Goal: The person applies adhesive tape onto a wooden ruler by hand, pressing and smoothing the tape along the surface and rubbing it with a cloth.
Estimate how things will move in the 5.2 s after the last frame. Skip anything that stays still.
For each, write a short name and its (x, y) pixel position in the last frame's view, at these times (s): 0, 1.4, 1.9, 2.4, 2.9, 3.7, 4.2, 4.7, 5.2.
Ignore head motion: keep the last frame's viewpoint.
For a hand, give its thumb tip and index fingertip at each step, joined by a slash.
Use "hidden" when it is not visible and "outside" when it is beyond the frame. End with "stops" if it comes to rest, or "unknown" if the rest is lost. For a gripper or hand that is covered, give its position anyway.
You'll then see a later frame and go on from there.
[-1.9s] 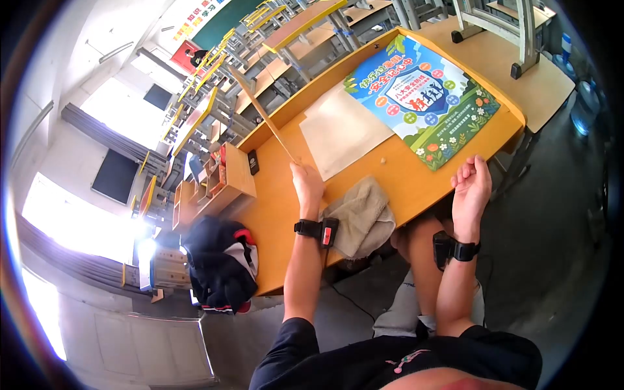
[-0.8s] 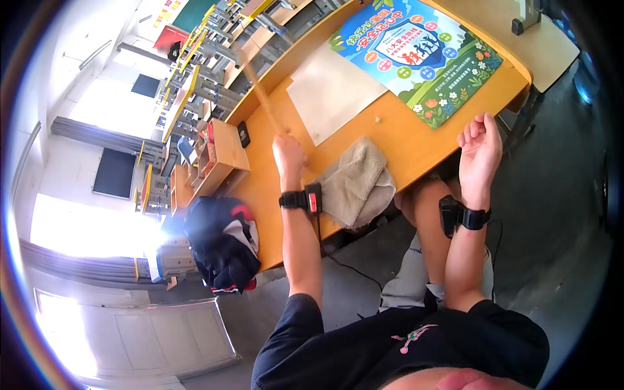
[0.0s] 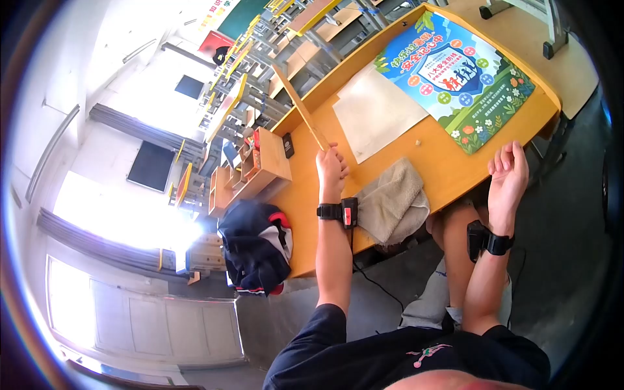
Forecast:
long wooden ruler: (301, 109) (306, 104) (309, 112) (311, 113) (311, 113) (321, 289) (343, 291) (344, 258) (356, 135)
left hand: (334, 149)/(334, 145) (333, 160)/(313, 136) (331, 159)/(307, 138) (335, 166)/(316, 142) (336, 166)/(316, 142) (339, 358)/(337, 355) (352, 359)/(350, 357) (355, 333)/(355, 338) (369, 243)/(370, 252)
right hand: (518, 141)/(511, 152) (514, 142)/(508, 153) (513, 143)/(507, 154) (512, 143)/(505, 153) (512, 143)/(506, 153) (507, 153)/(501, 162) (511, 148)/(507, 161) (516, 147)/(514, 161) (531, 149)/(524, 161)

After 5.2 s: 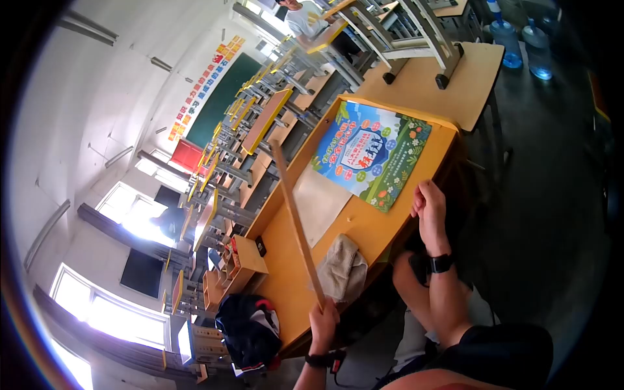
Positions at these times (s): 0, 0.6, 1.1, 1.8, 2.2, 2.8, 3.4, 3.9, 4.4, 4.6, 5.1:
long wooden ruler: (298, 226) (313, 230) (283, 302) (276, 284) (286, 276) (270, 304) (298, 292) (295, 283) (297, 285) (301, 286) (296, 280)
left hand: (330, 299)/(333, 305) (328, 277)/(332, 284) (319, 320)/(322, 316) (318, 325)/(321, 325) (321, 324)/(326, 326) (314, 325)/(316, 317) (337, 331)/(340, 330) (345, 329)/(345, 327) (330, 327)/(340, 324) (328, 328)/(339, 326) (326, 329)/(336, 330)
right hand: (424, 183)/(421, 195) (434, 347)/(467, 273) (490, 333)/(496, 263) outside/(394, 355) (358, 317)/(354, 304) (349, 295)/(351, 297) (332, 325)/(337, 318) (342, 326)/(346, 321) (334, 327)/(339, 322) stops

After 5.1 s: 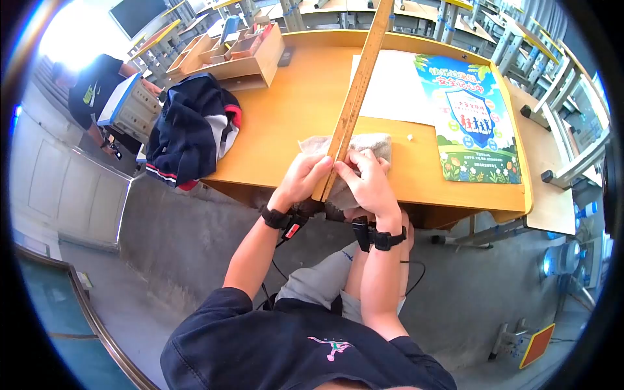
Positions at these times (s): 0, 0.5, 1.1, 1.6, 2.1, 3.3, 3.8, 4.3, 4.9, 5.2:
long wooden ruler: (358, 91) (363, 93) (362, 95) (364, 96) (349, 97) (353, 90) (367, 94) (367, 95) (368, 99) (366, 101)
left hand: (329, 159)/(329, 169) (333, 162)/(332, 170) (335, 160)/(328, 174) (337, 160)/(328, 173) (331, 163)/(332, 172) (346, 184)/(336, 178) (341, 182)/(334, 179) (341, 182)/(331, 181) stops
right hand: (338, 165)/(343, 166) (342, 169)/(341, 166) (343, 171)/(344, 169) (344, 170)/(345, 171) (338, 169)/(341, 169) (345, 164)/(346, 157) (348, 157)/(351, 151) (347, 157)/(351, 149) (342, 162)/(352, 144) (341, 162)/(350, 144)

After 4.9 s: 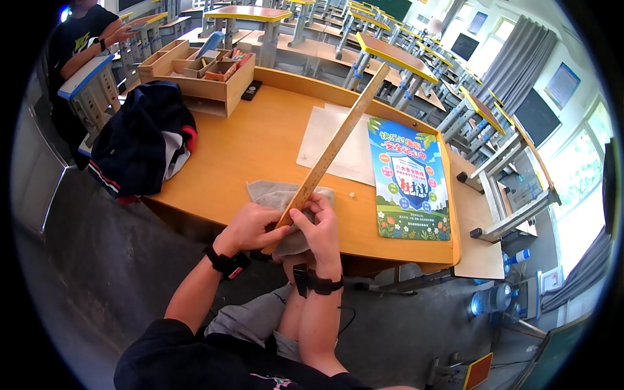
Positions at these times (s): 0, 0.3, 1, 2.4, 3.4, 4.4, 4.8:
long wooden ruler: (328, 156) (325, 158) (321, 163) (363, 178) (365, 180) (378, 194) (360, 167)
left hand: (288, 228)/(276, 227) (287, 230)/(276, 227) (287, 229)/(276, 227) (292, 228)/(281, 209) (288, 222)/(281, 210) (272, 213)/(282, 205) (269, 207)/(276, 193)
right hand: (292, 210)/(302, 194) (291, 210)/(301, 194) (290, 210)/(301, 194) (305, 202)/(323, 190) (330, 200)/(326, 192) (343, 207)/(340, 199) (352, 212)/(341, 221)

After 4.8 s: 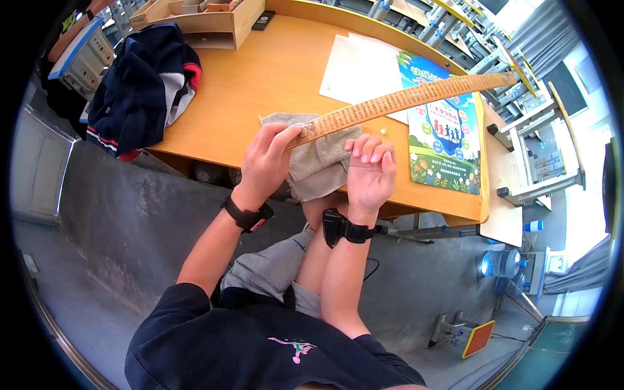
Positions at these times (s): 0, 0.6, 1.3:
long wooden ruler: (400, 100) (408, 130) (405, 129)
left hand: (290, 144)/(298, 128) (295, 151)/(307, 139) (309, 157)/(308, 140)
right hand: (391, 153)/(377, 162) (374, 139)/(372, 130) (370, 138)/(374, 124)

